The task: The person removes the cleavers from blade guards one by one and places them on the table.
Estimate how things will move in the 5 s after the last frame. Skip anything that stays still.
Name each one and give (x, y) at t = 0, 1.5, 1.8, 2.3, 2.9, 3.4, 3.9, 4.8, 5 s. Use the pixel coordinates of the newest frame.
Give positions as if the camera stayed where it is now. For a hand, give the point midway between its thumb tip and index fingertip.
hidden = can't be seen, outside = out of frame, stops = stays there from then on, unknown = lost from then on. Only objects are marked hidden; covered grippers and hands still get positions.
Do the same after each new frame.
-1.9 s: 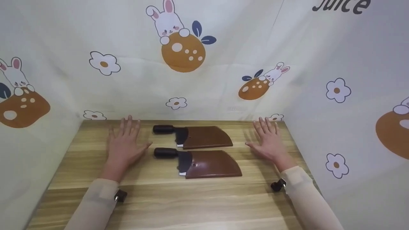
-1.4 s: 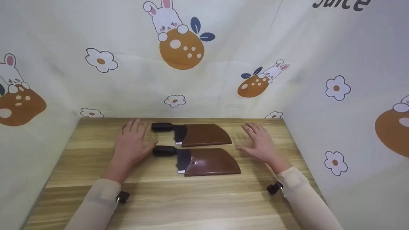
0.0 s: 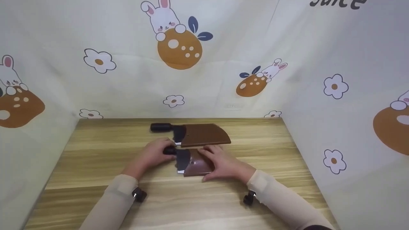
brown leather blade guard: (208, 162) (210, 160) (209, 160) (211, 158) (214, 157) (215, 157) (216, 157) (219, 158) (221, 157)
left hand: (173, 154) (173, 152) (173, 150) (173, 150) (170, 149) (167, 149) stops
right hand: (197, 166) (200, 163) (200, 163) (201, 162) (205, 160) (205, 160) (206, 160) (208, 159) (210, 159)

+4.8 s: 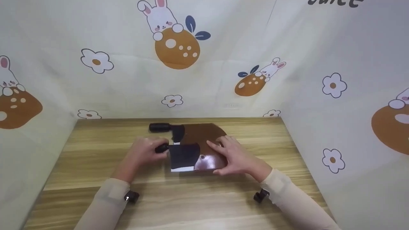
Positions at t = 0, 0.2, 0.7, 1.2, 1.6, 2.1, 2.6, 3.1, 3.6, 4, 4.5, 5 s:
black-handled cleaver: (181, 156) (181, 155) (178, 155) (180, 156) (180, 155) (179, 156) (177, 156) (174, 157) (172, 157) (169, 158) (167, 159) (167, 162)
brown leather blade guard: (218, 157) (219, 157) (221, 156) (222, 157) (223, 158) (224, 158) (227, 157) (230, 157) (233, 156) (237, 156) (240, 158) (239, 160)
left hand: (166, 150) (165, 150) (162, 149) (164, 148) (164, 148) (163, 149) (161, 149) (158, 151) (156, 150) (152, 152) stops
right hand: (207, 159) (208, 159) (210, 158) (211, 158) (212, 158) (212, 159) (215, 159) (218, 158) (221, 157) (225, 157) (230, 158) (229, 160)

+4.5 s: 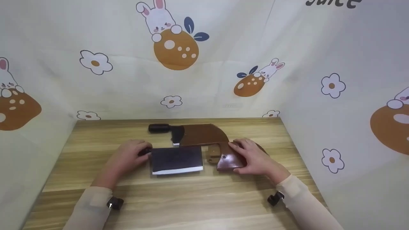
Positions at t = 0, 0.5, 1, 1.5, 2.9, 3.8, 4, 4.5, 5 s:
brown leather blade guard: (239, 158) (238, 161) (237, 161) (236, 161) (230, 163) stops
left hand: (150, 153) (149, 155) (149, 156) (150, 157) (157, 137) (167, 128) stops
right hand: (229, 159) (229, 161) (227, 163) (227, 164) (212, 143) (193, 136) (190, 138) stops

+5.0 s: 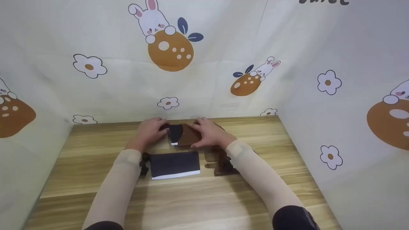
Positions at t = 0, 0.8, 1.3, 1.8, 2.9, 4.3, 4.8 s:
brown leather blade guard: (196, 135) (201, 135) (205, 135) (206, 136) (207, 137) (215, 137) (215, 137)
right hand: (187, 138) (191, 136) (196, 137) (196, 138) (197, 138) (203, 138) (204, 139)

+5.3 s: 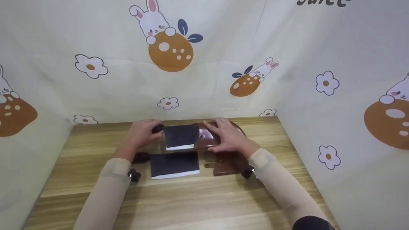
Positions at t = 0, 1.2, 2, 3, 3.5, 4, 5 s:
black-handled cleaver: (177, 137) (176, 137) (174, 137) (173, 137) (172, 137) (171, 136) (165, 136)
brown leather blade guard: (215, 137) (217, 137) (220, 136) (223, 136) (224, 136) (227, 135) (228, 133)
left hand: (160, 132) (158, 133) (156, 132) (156, 132) (155, 132) (153, 131) (148, 130)
right hand: (204, 138) (206, 138) (208, 137) (211, 137) (213, 137) (215, 136) (218, 133)

